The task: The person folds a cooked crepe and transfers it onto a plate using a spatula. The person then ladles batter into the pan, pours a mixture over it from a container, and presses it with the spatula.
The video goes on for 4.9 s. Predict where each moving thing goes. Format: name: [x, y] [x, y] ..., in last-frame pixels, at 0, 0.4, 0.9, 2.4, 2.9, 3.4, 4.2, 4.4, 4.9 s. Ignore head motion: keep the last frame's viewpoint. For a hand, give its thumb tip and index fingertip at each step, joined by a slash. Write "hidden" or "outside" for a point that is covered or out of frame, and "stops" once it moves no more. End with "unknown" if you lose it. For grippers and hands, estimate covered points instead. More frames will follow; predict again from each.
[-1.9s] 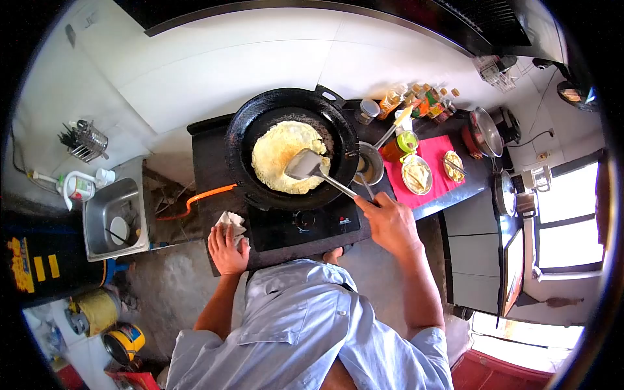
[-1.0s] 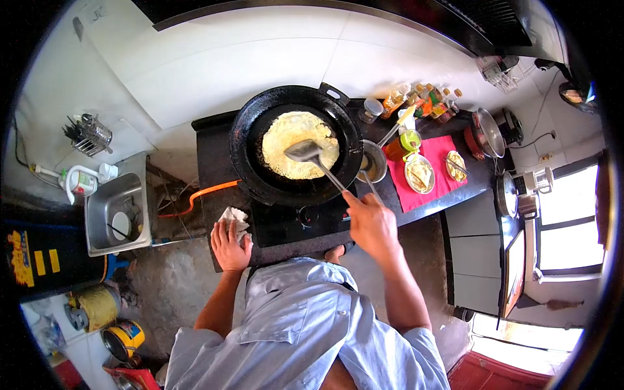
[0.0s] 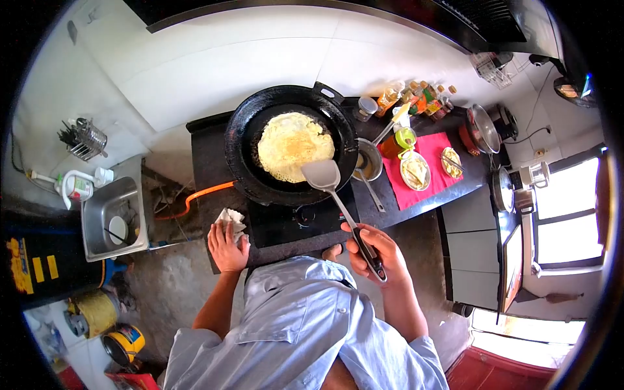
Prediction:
metal spatula with black handle: [342, 208] [339, 212] [341, 207] [362, 180] [329, 151] [332, 180] [338, 212] [344, 212] [356, 210]
cooked golden crepe: [294, 146] [294, 146] [296, 146] [312, 113] [289, 122] [292, 143] stops
left hand: [243, 237]/[229, 222] [242, 237]/[229, 222] [222, 215]/[213, 199] [203, 116]/[200, 107] [224, 231]/[216, 220] [226, 230]/[215, 221] [230, 229]/[216, 219] [227, 226]/[210, 217] [217, 224]/[207, 216]
right hand: [368, 230]/[347, 227] [364, 216]/[345, 230] [357, 210]/[341, 222] [377, 194]/[363, 201] [344, 156]/[331, 166] [349, 186]/[333, 195] [359, 226]/[340, 232] [361, 227]/[344, 233] [364, 226]/[351, 225]

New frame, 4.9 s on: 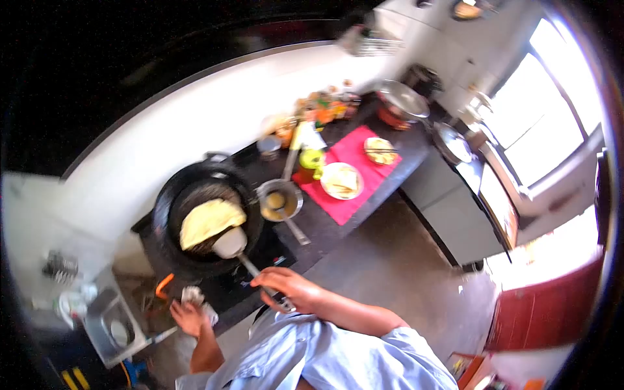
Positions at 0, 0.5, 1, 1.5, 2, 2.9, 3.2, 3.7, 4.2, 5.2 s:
metal spatula with black handle: [251, 267] [260, 270] [253, 266] [261, 263] [258, 250] [261, 252] [264, 246] [263, 242] [265, 236] [267, 229]
right hand: [261, 279]/[254, 280] [264, 272]/[262, 284] [261, 274]/[257, 283] [272, 272]/[264, 278] [275, 253]/[267, 265] [277, 255]/[269, 265] [278, 249]/[272, 260] [281, 244]/[273, 255] [285, 237]/[278, 248] [290, 234]/[284, 231]

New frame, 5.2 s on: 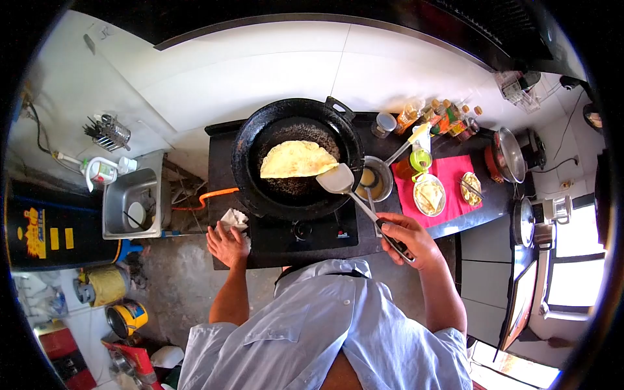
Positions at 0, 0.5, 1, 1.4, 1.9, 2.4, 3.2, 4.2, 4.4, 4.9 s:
metal spatula with black handle: [365, 207] [364, 206] [363, 203] [366, 201] [372, 177] [361, 153] [306, 145] [299, 177] [351, 181] [465, 227]
cooked golden crepe: [297, 160] [297, 160] [297, 160] [297, 160] [295, 158] [295, 157] [262, 168] [275, 151] [318, 140] [452, 188]
right hand: [386, 225]/[377, 217] [386, 227]/[377, 219] [387, 229]/[383, 219] [397, 219]/[393, 208] [403, 192]/[399, 182] [397, 160]/[389, 151] [357, 151]/[347, 137] [339, 211]/[337, 196] [377, 226]/[378, 209] [457, 259]/[460, 251]

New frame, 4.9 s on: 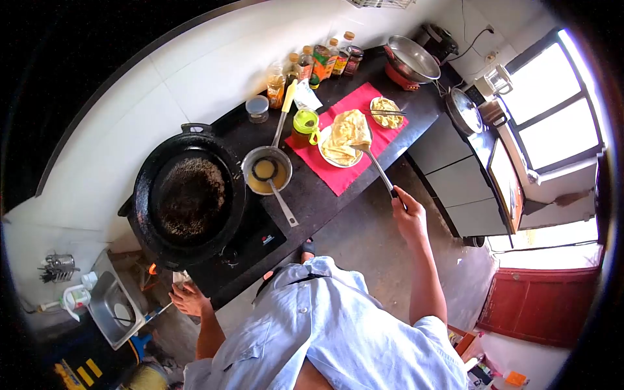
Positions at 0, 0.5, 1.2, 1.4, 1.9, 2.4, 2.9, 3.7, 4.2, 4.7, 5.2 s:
metal spatula with black handle: [377, 168] [374, 170] [347, 173] [332, 175] [322, 172] stops
cooked golden crepe: [349, 132] [340, 144] stops
metal ladle: [277, 194] [277, 194] [277, 194] [277, 194] [278, 195] [288, 176] [285, 184] [285, 170] [286, 173] [283, 179] [280, 177]
right hand: [393, 200]/[394, 189] [387, 189]/[389, 181] [348, 208]/[357, 194] [323, 206]/[335, 205] [291, 198]/[289, 206] [305, 194]/[302, 188] [308, 198]/[299, 188] [312, 187]/[301, 174] [315, 190]/[303, 177] [312, 194]/[298, 181] [307, 195]/[292, 179]

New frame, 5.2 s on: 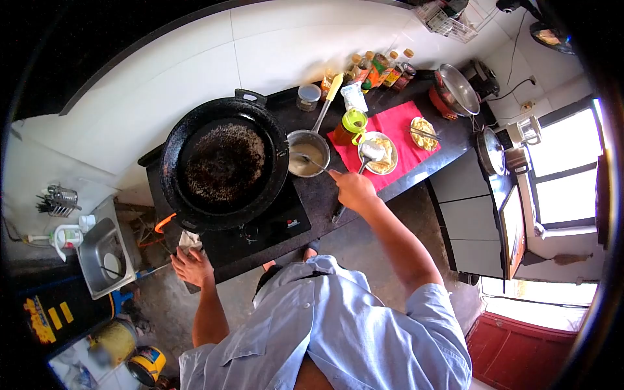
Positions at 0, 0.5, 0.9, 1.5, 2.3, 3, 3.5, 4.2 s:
metal ladle: [320, 167] [329, 162] [316, 171] [326, 172] [336, 154] [250, 192] [237, 167] [273, 159]
right hand: [343, 190]/[332, 171] [342, 179]/[338, 167] [332, 183]/[326, 179] [348, 190]/[341, 185] [370, 179]/[362, 173] [273, 210]/[266, 202] [249, 181]/[246, 177] [290, 174]/[287, 168]

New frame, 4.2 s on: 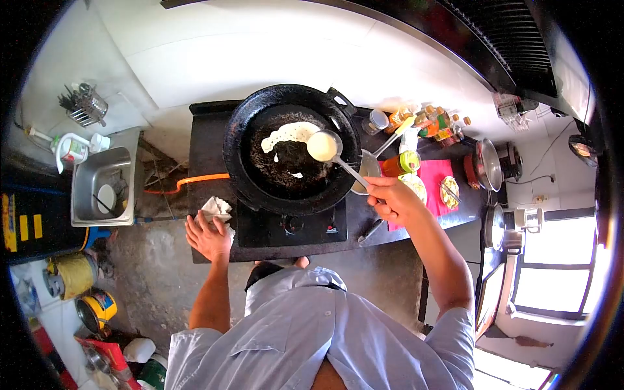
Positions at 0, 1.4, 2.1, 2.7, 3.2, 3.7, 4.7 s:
metal spatula with black handle: [376, 224] [376, 224] [376, 224] [376, 224] [376, 224] [376, 224] [394, 209]
metal ladle: [345, 167] [327, 139] [329, 176] [332, 149] [337, 152] [320, 163] [364, 184]
right hand: [369, 188]/[362, 181] [347, 159]/[341, 152] [355, 202]/[347, 191] [354, 183]/[350, 169] [360, 213]/[360, 185] [337, 219]/[340, 194] [381, 214]/[381, 218]

